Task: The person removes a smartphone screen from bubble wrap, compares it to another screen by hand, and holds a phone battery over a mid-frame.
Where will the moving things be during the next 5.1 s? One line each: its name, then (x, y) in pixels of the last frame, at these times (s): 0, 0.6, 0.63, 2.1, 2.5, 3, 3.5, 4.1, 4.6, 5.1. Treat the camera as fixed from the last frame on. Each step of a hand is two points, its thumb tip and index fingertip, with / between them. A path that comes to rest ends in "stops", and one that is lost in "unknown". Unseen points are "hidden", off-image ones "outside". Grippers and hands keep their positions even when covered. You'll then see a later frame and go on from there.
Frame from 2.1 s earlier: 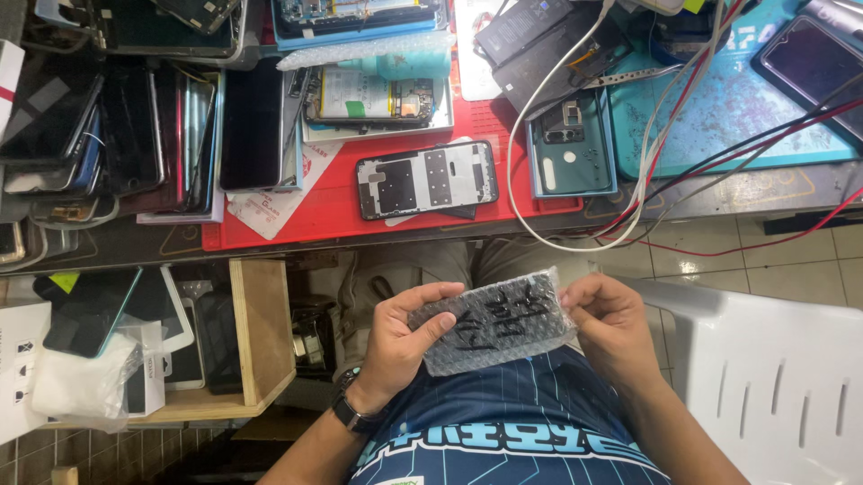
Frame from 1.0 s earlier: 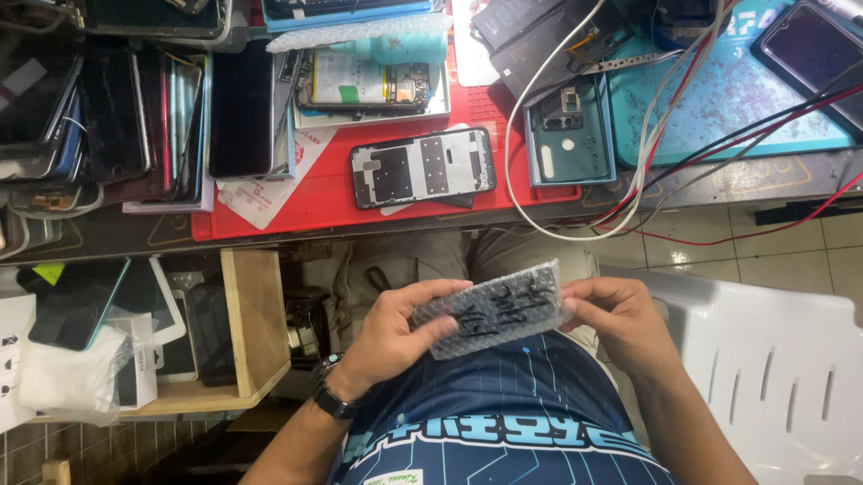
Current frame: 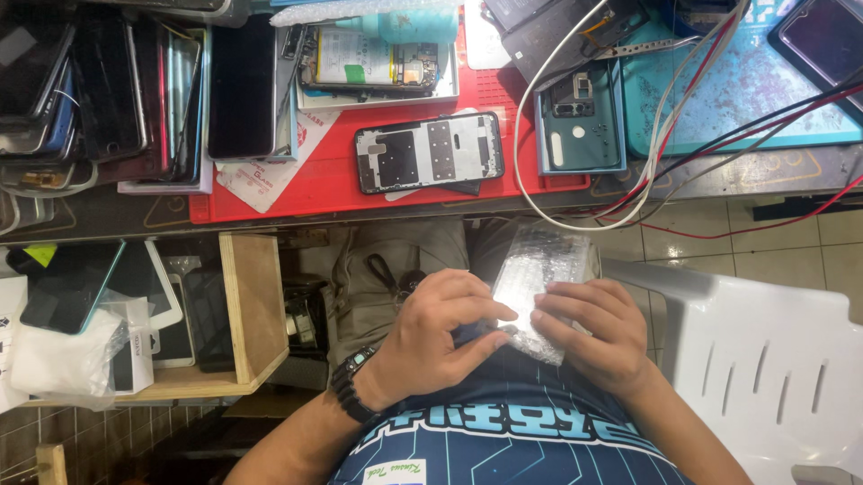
bubble wrap sleeve: (542, 286) (545, 288) (545, 288) (530, 333) (525, 340) (525, 348) (522, 343) (527, 330) (520, 323) (507, 313)
smartphone screen with flex cable: (542, 286) (545, 288) (545, 288) (532, 335) (527, 342) (528, 349) (525, 344) (529, 330) (523, 323) (510, 314)
left hand: (504, 339)/(510, 317) (509, 344)/(505, 338) (509, 344)/(504, 338) (497, 322)/(505, 302) (489, 324)/(490, 316) (490, 333)/(488, 327) (500, 334)/(499, 314) (490, 330)/(481, 328) (486, 328)/(487, 310) (475, 316)/(479, 308)
right hand: (542, 324)/(537, 314) (543, 331)/(535, 323) (543, 331)/(535, 323) (526, 293)/(525, 289) (510, 306)/(515, 296) (503, 306)/(503, 316) (510, 301)/(518, 302) (520, 389)/(521, 282) (509, 359)/(520, 282) (496, 358)/(504, 269)

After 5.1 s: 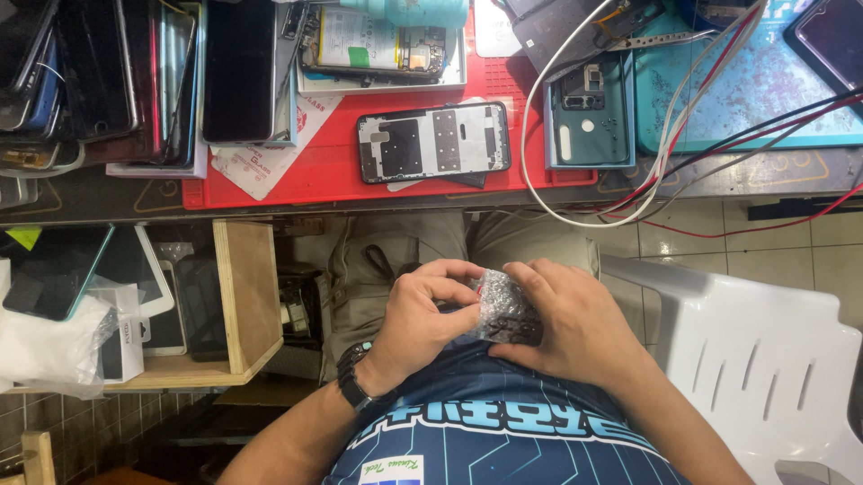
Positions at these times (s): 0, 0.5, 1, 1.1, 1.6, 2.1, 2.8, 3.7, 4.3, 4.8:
bubble wrap sleeve: (511, 309) (492, 288) (491, 287) (491, 285) (497, 300) (503, 306) (500, 303) (515, 300) (503, 293) (506, 292)
smartphone screen with flex cable: (514, 310) (492, 288) (491, 287) (491, 285) (497, 299) (503, 305) (499, 300) (512, 297) (500, 293) (501, 291)
left hand: (478, 311)/(483, 303) (429, 288)/(438, 281) (425, 287)/(432, 281) (428, 284)/(436, 276) (444, 313)/(455, 291) (430, 326)/(449, 321) (431, 294)/(439, 284) (439, 297)/(443, 286) (436, 302)/(445, 281) (454, 297)/(456, 287)
right hand: (498, 354)/(509, 264) (570, 297)/(569, 278) (566, 297)/(572, 270) (565, 291)/(573, 264) (578, 298)/(568, 280) (572, 334)/(566, 260) (565, 329)/(566, 270) (597, 274)/(586, 274) (568, 285)/(571, 277) (570, 281)/(576, 277)

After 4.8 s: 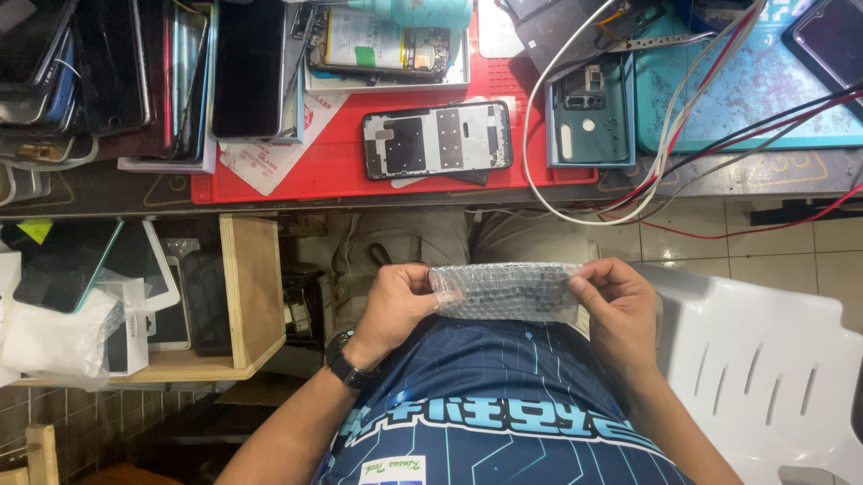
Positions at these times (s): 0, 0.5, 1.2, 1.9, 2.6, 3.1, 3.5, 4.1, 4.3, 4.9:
bubble wrap sleeve: (507, 291) (506, 291) (506, 292) (504, 289) (507, 292) (507, 288) (508, 290) (509, 291) (510, 292) (561, 274)
smartphone screen with flex cable: (502, 290) (501, 290) (501, 290) (498, 287) (495, 289) (494, 288) (495, 288) (494, 288) (493, 288) (433, 272)
left hand: (455, 295)/(457, 286) (460, 298)/(462, 288) (463, 302)/(464, 291) (456, 299)/(460, 285) (461, 298)/(460, 286) (462, 294)/(456, 292) (462, 294)/(457, 290) (460, 292)/(457, 287) (460, 292)/(459, 284) (406, 282)/(407, 274)
right hand: (571, 280)/(577, 276) (573, 278)/(575, 275) (574, 277)/(577, 278) (575, 273)/(577, 271) (576, 271)/(572, 270) (570, 271)/(569, 268) (578, 268)/(570, 269) (589, 267)/(579, 268) (591, 266)/(580, 270) (645, 260)/(631, 261)

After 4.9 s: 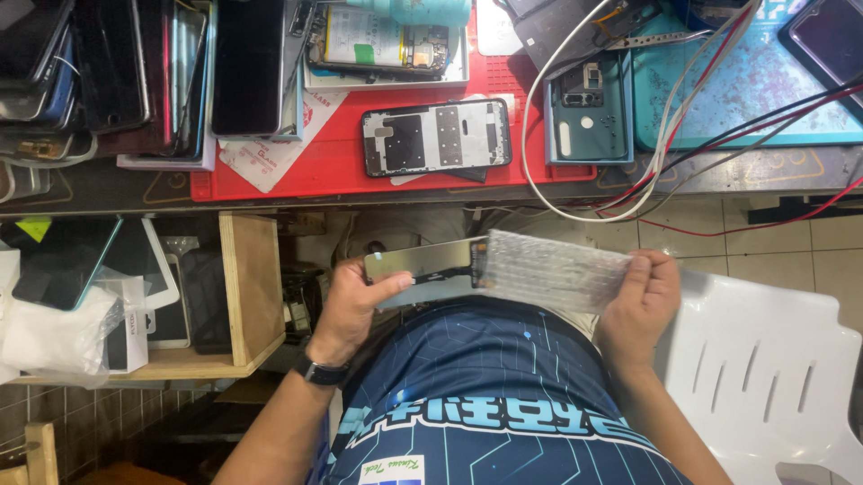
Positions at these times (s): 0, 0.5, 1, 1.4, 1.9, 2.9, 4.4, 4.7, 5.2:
bubble wrap sleeve: (560, 272) (546, 305) (490, 321) (460, 302) (397, 288) (260, 90) stops
smartphone screen with flex cable: (431, 271) (470, 298) (472, 295) (474, 298) (507, 243) (524, 233) (573, 236) stops
left hand: (405, 281)/(406, 273) (435, 305)/(438, 290) (439, 301)/(439, 273) (420, 306)/(422, 295) (340, 292)/(352, 275) (326, 205)/(303, 194) (521, 325)/(514, 319) (524, 326)/(516, 318) (527, 331)/(516, 327)
right hand: (643, 258)/(629, 259) (569, 291)/(552, 270) (538, 299)/(540, 265) (517, 305)/(520, 287) (535, 287)/(518, 247) (550, 277)/(544, 252) (531, 306)/(517, 245) (533, 307)/(519, 249) (535, 298)/(534, 249)

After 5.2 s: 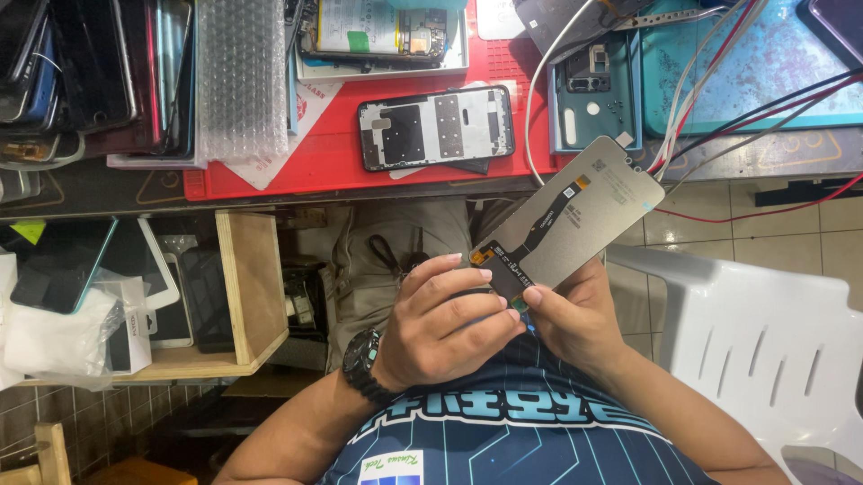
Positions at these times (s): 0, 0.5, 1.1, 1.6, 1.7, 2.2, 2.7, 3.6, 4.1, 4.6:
smartphone screen with flex cable: (566, 222) (566, 225) (581, 237) (583, 240) (583, 240) (590, 237) (597, 248) (598, 261) stops
left hand: (521, 324)/(509, 320) (508, 310)/(501, 308) (499, 299)/(497, 299) (503, 299)/(499, 301) (504, 301)/(499, 302) (495, 326)/(482, 320) (501, 298)/(495, 298) (496, 295)/(490, 298) (503, 309)/(494, 305) (501, 305)/(492, 300)
right hand: (531, 289)/(529, 239) (522, 293)/(526, 239) (516, 289)/(523, 252) (513, 288)/(513, 259) (516, 290)/(516, 259) (524, 284)/(525, 245) (524, 288)/(520, 254) (516, 299)/(512, 277) (521, 289)/(517, 262) (529, 289)/(523, 257)

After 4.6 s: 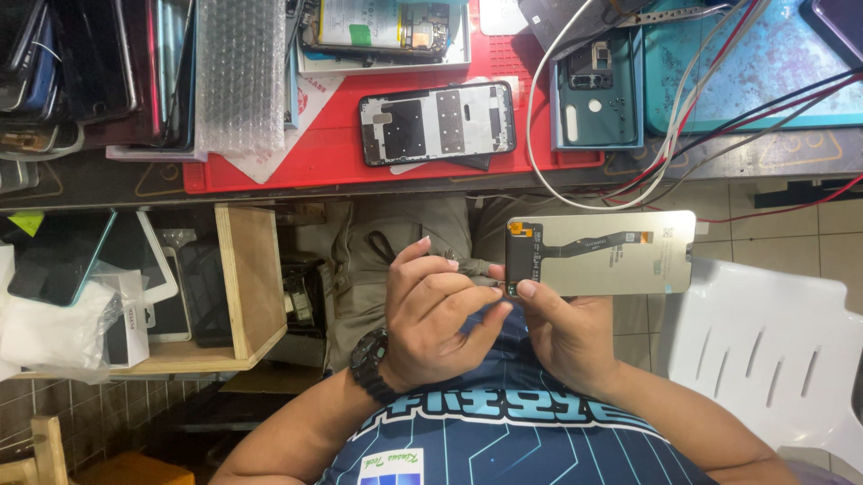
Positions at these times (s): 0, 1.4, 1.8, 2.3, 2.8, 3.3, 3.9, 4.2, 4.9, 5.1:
smartphone screen with flex cable: (600, 253) (608, 264) (603, 262) (594, 257) (601, 253) (562, 252) (535, 260) (521, 266) (558, 227) (576, 218)
left hand: (501, 302)/(492, 297) (499, 293)/(495, 295) (496, 290)/(492, 295) (497, 294)/(495, 294) (470, 287)/(469, 275) (495, 311)/(484, 219) (498, 289)/(493, 221) (494, 279)/(487, 212) (449, 179)/(440, 69) (414, 182)/(404, 70)
right hand: (528, 286)/(523, 255) (521, 290)/(519, 277) (523, 305)/(521, 287) (517, 295)/(518, 268) (522, 293)/(519, 272) (528, 313)/(533, 278) (522, 316)/(520, 275) (516, 323)/(512, 284) (586, 254)/(569, 217) (622, 242)/(589, 208)

